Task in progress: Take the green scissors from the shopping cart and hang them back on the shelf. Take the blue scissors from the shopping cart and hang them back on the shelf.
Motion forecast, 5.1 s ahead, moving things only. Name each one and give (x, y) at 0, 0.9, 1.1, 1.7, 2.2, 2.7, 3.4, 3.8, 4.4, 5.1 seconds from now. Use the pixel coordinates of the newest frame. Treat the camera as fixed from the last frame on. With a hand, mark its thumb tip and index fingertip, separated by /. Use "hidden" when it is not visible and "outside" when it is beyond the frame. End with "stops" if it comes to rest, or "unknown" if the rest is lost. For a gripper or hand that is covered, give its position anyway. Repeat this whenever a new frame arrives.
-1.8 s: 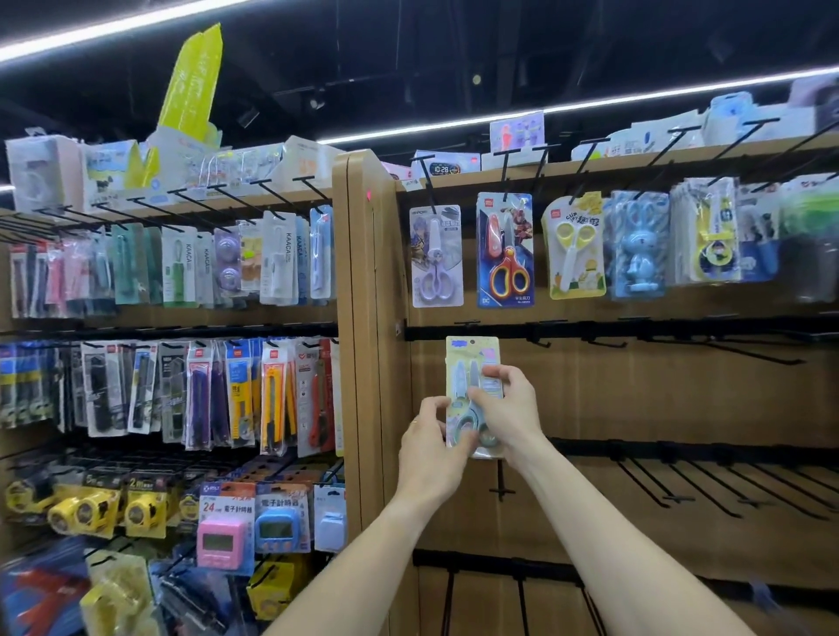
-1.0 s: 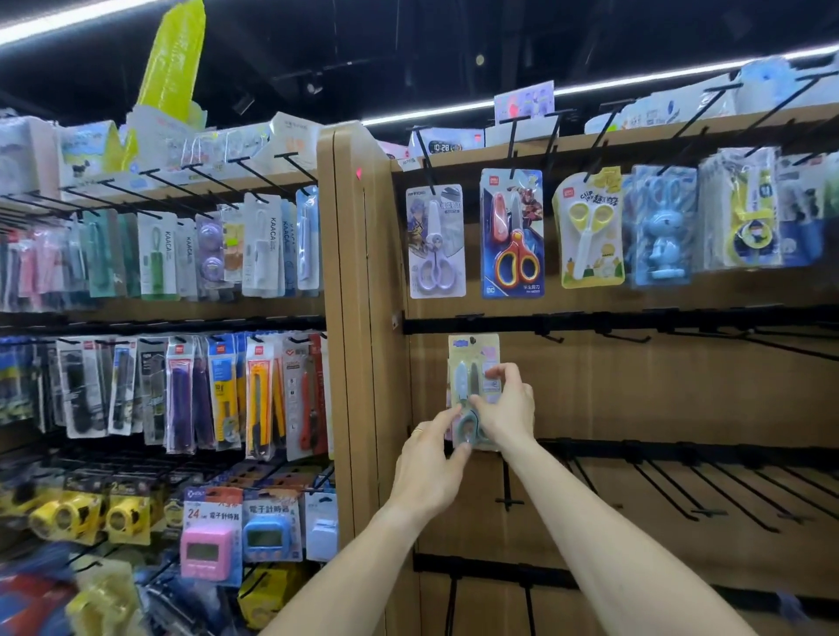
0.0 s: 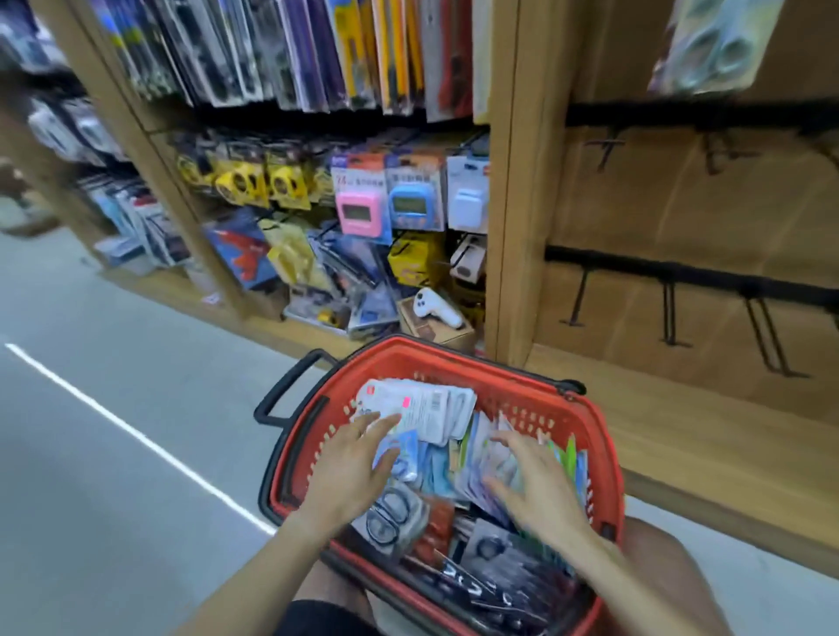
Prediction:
black-handled scissors pack: (393, 514) (393, 514) (381, 503) (390, 420) (564, 292) outside outside outside hidden hidden
dark blue-handled scissors pack: hidden hidden hidden (384, 431) (513, 288) (776, 57) outside outside outside outside
left hand: (395, 447)/(394, 417) (369, 482)/(373, 450) (361, 481)/(369, 456) (359, 444)/(329, 422) (535, 315)/(543, 294) (753, 86)/(760, 72) outside outside outside outside
right hand: (482, 473)/(487, 437) (411, 494)/(421, 463) (384, 495)/(402, 469) (387, 443)/(413, 428) (592, 295)/(596, 287) outside outside outside outside outside

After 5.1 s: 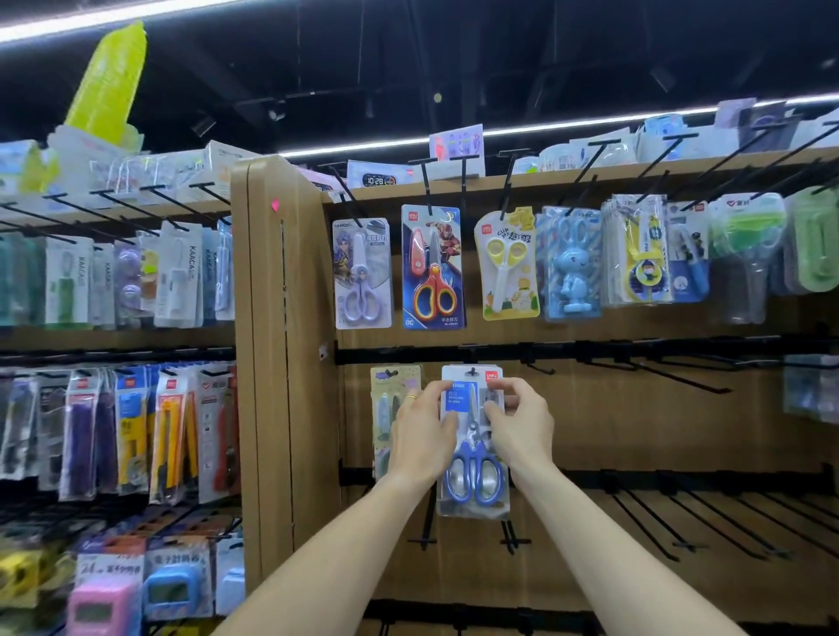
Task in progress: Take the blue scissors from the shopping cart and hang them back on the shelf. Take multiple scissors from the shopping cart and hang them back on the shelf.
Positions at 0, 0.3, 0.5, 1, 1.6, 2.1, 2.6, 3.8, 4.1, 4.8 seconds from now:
dark blue-handled scissors pack: (473, 441) (472, 430) (474, 420) (474, 403) stops
left hand: (452, 406)/(449, 375) (453, 415)/(447, 375) (450, 422)/(444, 382) outside outside outside outside outside outside outside
right hand: (490, 398)/(491, 382) (484, 415)/(486, 383) (479, 416)/(488, 389) outside outside outside outside outside outside outside

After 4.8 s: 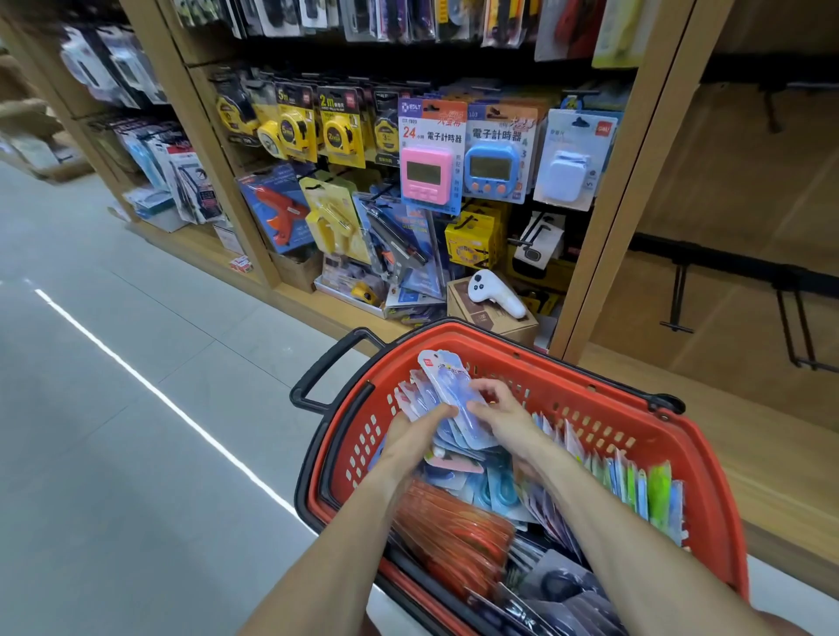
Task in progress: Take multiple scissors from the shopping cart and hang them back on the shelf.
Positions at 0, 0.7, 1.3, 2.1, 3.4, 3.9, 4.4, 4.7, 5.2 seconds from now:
pale blue safety scissors pack: (458, 397) (487, 371) outside hidden hidden hidden hidden hidden hidden
pale blue safety scissors pack: hidden (446, 380) outside hidden hidden hidden hidden hidden hidden
pink safety scissors pack: (452, 462) (463, 456) (722, 381) outside hidden outside outside outside outside
left hand: (464, 406)/(435, 414) (474, 377)/(448, 355) (792, 257)/(727, 226) outside outside outside outside outside unknown
right hand: (468, 405)/(467, 387) (476, 397)/(487, 365) outside unknown

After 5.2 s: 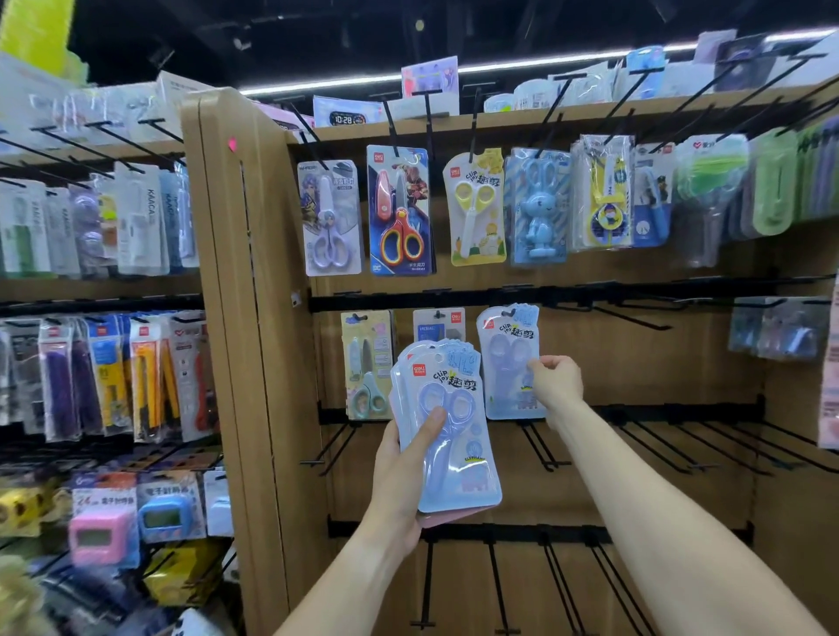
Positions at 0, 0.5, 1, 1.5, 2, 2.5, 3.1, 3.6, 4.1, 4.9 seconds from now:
pale blue safety scissors pack: (448, 428) (456, 442) (499, 444) (526, 372) (513, 362) (510, 352) hidden hidden hidden hidden
pale blue safety scissors pack: hidden hidden (444, 434) (455, 428) (448, 428) (467, 438) (526, 380) (516, 366) (508, 357) hidden
pale blue safety scissors pack: hidden hidden (412, 427) (405, 423) (397, 420) (415, 429) (443, 437) (439, 426) (448, 429) (519, 369)
pink safety scissors pack: (450, 517) (457, 533) (460, 536) (464, 521) (453, 524) (466, 534) (459, 526) (454, 516) (461, 518) (450, 443)
left hand: (449, 413)/(439, 407) (461, 426)/(450, 419) (450, 430)/(444, 423) (454, 432)/(436, 419) (448, 431)/(428, 417) (467, 441)/(446, 425) (439, 422)/(436, 413) (434, 412)/(428, 402) (448, 417)/(441, 405) (437, 404)/(443, 395)
right hand: (536, 362)/(540, 361) (455, 449)/(474, 429) (490, 449)/(502, 438) (526, 367)/(533, 365) (515, 358)/(517, 360) (463, 430)/(485, 425) (528, 369)/(545, 360) (522, 353)/(526, 350) (469, 409)/(486, 407) (528, 368)/(543, 354)

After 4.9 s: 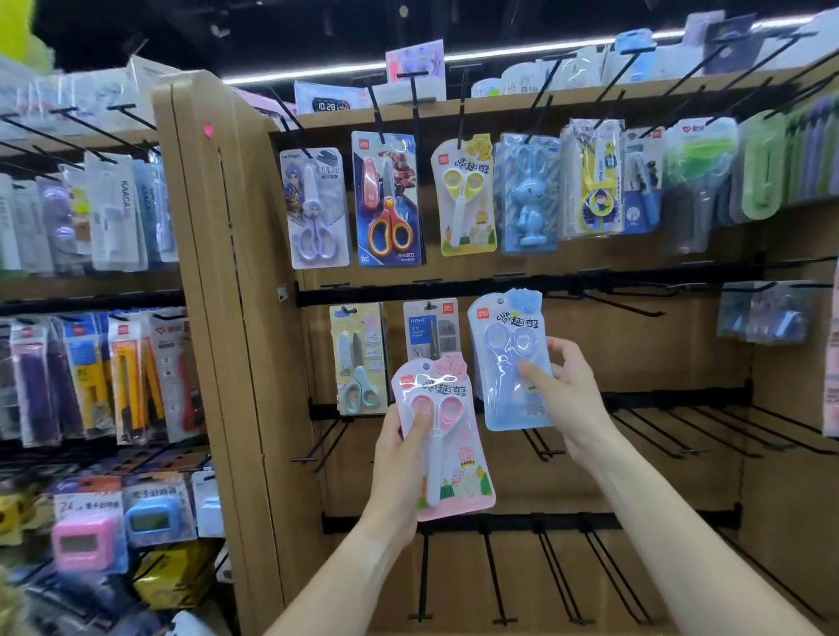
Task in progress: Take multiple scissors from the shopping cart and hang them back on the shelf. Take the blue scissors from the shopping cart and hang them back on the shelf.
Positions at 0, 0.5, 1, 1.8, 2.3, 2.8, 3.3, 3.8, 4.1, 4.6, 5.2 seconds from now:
pale blue safety scissors pack: (513, 359) (509, 355) (503, 338) hidden hidden hidden hidden hidden hidden hidden hidden
pink safety scissors pack: (444, 437) (443, 426) (472, 429) (510, 358) (501, 352) stops
left hand: (430, 397)/(436, 388) (427, 388)/(433, 379) (459, 388)/(464, 386) (501, 362)/(483, 335) (446, 432)/(442, 395) outside outside outside outside outside outside
right hand: (522, 358)/(536, 343) (521, 351)/(531, 340) (481, 436)/(508, 401) (518, 367)/(528, 326) (476, 418)/(487, 383) outside outside outside outside outside outside

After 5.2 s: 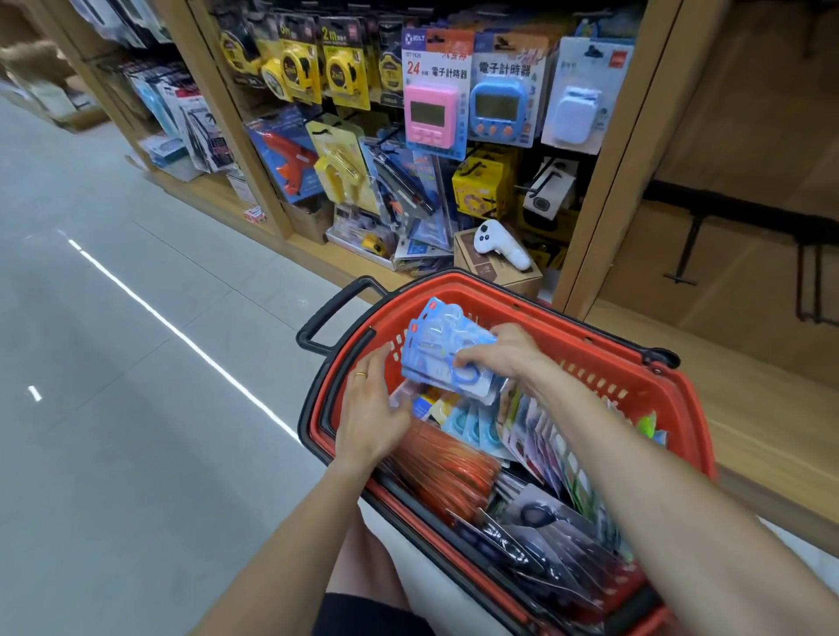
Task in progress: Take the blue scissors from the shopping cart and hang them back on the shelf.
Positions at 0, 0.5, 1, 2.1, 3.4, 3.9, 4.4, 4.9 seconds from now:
scissors on bright blue card: (454, 354) (551, 390) (731, 264) outside outside hidden hidden hidden
bunch of bright blue scissors packs: (435, 354) (534, 411) (711, 271) outside outside outside hidden hidden
left hand: (416, 384)/(388, 342) (539, 417)/(499, 364) (704, 300)/(696, 262) outside outside outside unknown
right hand: (454, 365)/(478, 358) (567, 393)/(558, 357) (759, 236)/(799, 222) outside outside outside unknown

